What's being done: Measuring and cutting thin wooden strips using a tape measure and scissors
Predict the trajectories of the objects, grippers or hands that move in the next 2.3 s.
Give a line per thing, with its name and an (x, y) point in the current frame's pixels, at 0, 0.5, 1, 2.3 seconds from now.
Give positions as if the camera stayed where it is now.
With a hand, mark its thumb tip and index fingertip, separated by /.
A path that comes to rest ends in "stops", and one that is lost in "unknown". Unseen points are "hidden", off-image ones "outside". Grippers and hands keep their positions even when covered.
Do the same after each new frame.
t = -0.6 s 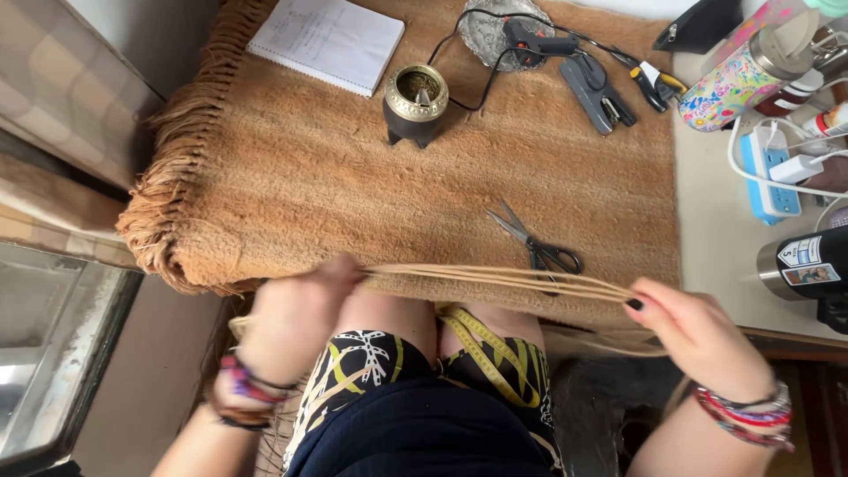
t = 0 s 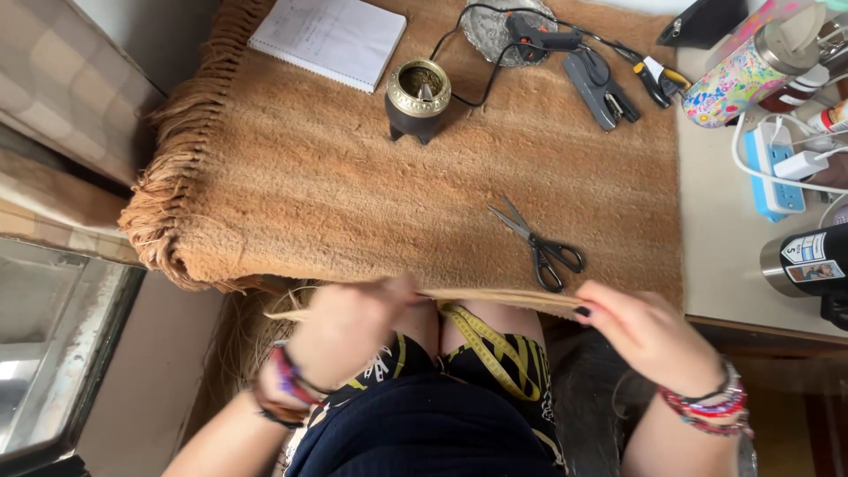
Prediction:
bundle of thin wooden strips: (497, 297) (481, 312) (455, 293) (451, 269)
black-handled scissors: (537, 242) (537, 242) (537, 242) (487, 293)
left hand: (398, 301)/(411, 299) (473, 325)/(462, 308) (379, 290)/(384, 284) (439, 279)/(435, 287)
right hand: (581, 315)/(573, 307) (504, 321)/(488, 307) (552, 306)/(533, 289) (489, 331)/(470, 319)

